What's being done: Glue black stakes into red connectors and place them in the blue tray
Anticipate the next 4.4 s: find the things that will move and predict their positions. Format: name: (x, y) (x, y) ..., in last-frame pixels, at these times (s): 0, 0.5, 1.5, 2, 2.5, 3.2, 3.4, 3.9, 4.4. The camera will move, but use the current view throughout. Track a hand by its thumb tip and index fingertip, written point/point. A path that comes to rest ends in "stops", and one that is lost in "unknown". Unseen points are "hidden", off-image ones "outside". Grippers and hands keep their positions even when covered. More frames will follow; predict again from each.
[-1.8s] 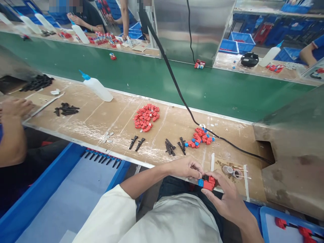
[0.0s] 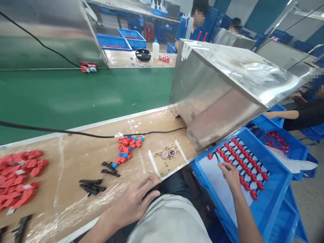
red connector with blue tip: hidden hidden hidden hidden hidden (137, 154) (139, 155) (148, 160) (146, 158)
left hand: (156, 191)/(162, 182) (158, 194)/(163, 187) (152, 192)/(152, 189) (105, 159)/(109, 154) (130, 145)/(124, 141) (127, 158)/(137, 153) (128, 161)/(137, 154) (142, 162)/(148, 158) (140, 159)/(145, 157)

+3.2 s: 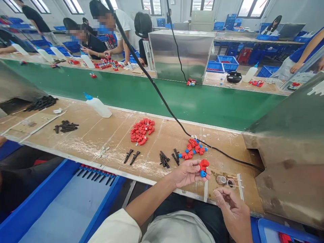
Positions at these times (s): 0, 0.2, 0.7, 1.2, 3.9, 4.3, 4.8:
red connector with blue tip: (204, 167) (203, 169) (203, 177) (203, 175) (195, 163) stops
black plastic stake: (176, 155) (176, 155) (176, 155) (176, 155) hidden (196, 178) (206, 187)
thin wooden glue stick: (237, 186) (236, 185) (238, 186) (233, 184) (248, 200) (239, 189) (238, 186)
left hand: (202, 168)/(207, 167) (201, 170)/(205, 168) (202, 177)/(205, 176) (203, 173)/(205, 173) unknown
right hand: (217, 192)/(216, 195) (236, 188)/(237, 187) (236, 181)/(241, 182) (236, 185)/(234, 184) (248, 203)/(243, 196) (239, 189)/(241, 186) (240, 188)/(237, 188)

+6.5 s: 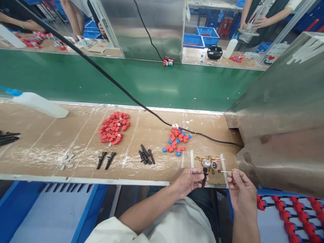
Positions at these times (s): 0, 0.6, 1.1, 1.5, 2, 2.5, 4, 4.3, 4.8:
black plastic stake: (205, 177) (204, 179) (201, 177) (199, 177) (199, 179) (197, 183) (189, 180) stops
thin wooden glue stick: (226, 171) (216, 173) (211, 173) (206, 176) (206, 179) (206, 176) (197, 181) (197, 182) (195, 184)
left hand: (207, 176)/(205, 176) (206, 178)/(205, 176) (203, 177)/(202, 175) (202, 176)/(201, 174) (202, 180)/(201, 175) (198, 184)/(199, 179) (190, 181)/(190, 177) stops
right hand: (233, 172)/(232, 171) (222, 173)/(222, 172) (219, 177)/(216, 175) (213, 185)/(207, 181) (213, 184)/(209, 181) (214, 173)/(214, 176) (202, 185)/(202, 188) (204, 186)/(203, 190) (202, 190)/(199, 197)

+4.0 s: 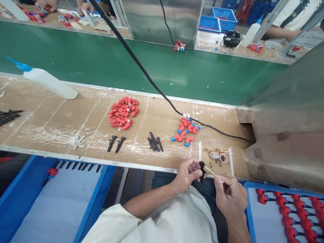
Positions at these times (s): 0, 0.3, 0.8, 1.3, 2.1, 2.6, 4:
red connector with blue tip: (189, 140) (189, 140) (189, 140) (189, 140) (189, 140) (189, 138) (194, 158)
black plastic stake: (202, 171) (202, 172) (201, 170) (200, 170) (195, 168) (174, 160) (177, 160)
thin wooden glue stick: (211, 172) (213, 173) (211, 175) (219, 172) (230, 161) (225, 160) hidden
left hand: (205, 172)/(202, 168) (204, 173)/(203, 169) (204, 172)/(201, 168) (203, 171)/(201, 167) (197, 168)/(197, 164) (174, 159)/(177, 155) (178, 159)/(177, 155)
right hand: (215, 177)/(215, 179) (218, 178)/(216, 181) (215, 181)/(213, 187) (227, 176)/(226, 181) (232, 162)/(238, 160) (187, 140)/(188, 136) (192, 155)/(191, 158)

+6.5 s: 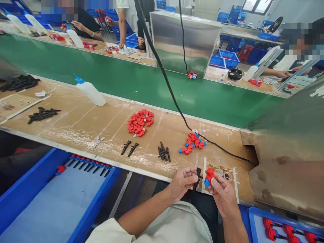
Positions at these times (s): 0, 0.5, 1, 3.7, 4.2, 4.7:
red connector with blue tip: (209, 176) (208, 178) (205, 179) (200, 207) (206, 218) (208, 226)
black plastic stake: (197, 178) (198, 178) (199, 180) (205, 207) (207, 215) (209, 219)
left hand: (199, 179)/(198, 176) (202, 181)/(197, 180) (201, 183)/(197, 183) (200, 228)/(203, 209) (201, 233)/(201, 217) (204, 236)/(204, 220)

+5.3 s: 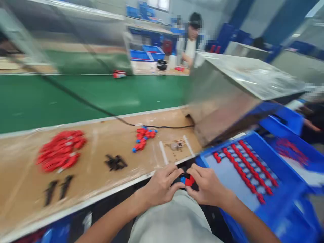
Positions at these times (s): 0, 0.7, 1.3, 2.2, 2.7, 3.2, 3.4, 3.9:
red connector with blue tip: (188, 181) (228, 172) (223, 168) (224, 163) hidden hidden hidden hidden
black plastic stake: (187, 175) (229, 166) (227, 164) (229, 160) hidden hidden hidden hidden
left hand: (184, 184)/(184, 175) (192, 188)/(195, 183) (189, 182)/(191, 179) (188, 181)/(188, 181) (160, 170)/(160, 166) (137, 146)/(137, 142) (142, 144)/(141, 140) (139, 140)/(137, 137)
right hand: (187, 183)/(186, 178) (225, 169)/(227, 171) (221, 166)/(224, 169) (222, 159)/(228, 160) unknown

